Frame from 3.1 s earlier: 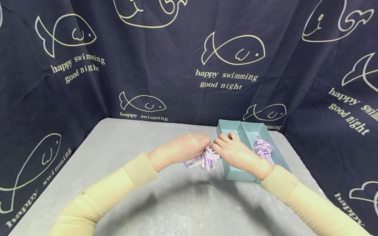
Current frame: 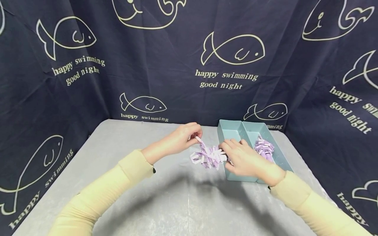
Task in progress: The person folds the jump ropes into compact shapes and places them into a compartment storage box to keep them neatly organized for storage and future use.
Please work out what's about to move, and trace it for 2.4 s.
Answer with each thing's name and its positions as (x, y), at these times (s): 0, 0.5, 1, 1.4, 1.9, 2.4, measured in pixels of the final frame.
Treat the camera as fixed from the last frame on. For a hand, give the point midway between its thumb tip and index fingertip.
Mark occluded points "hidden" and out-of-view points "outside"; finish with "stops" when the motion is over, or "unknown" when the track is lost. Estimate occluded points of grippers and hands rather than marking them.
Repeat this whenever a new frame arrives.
purple and white beaded jump rope: (211, 157) (214, 144) (228, 132) (234, 130) (237, 134) (236, 137)
left hand: (202, 140) (203, 134) (190, 129) (179, 134) (167, 146) (166, 150)
right hand: (228, 156) (233, 146) (244, 138) (247, 139) (248, 145) (247, 149)

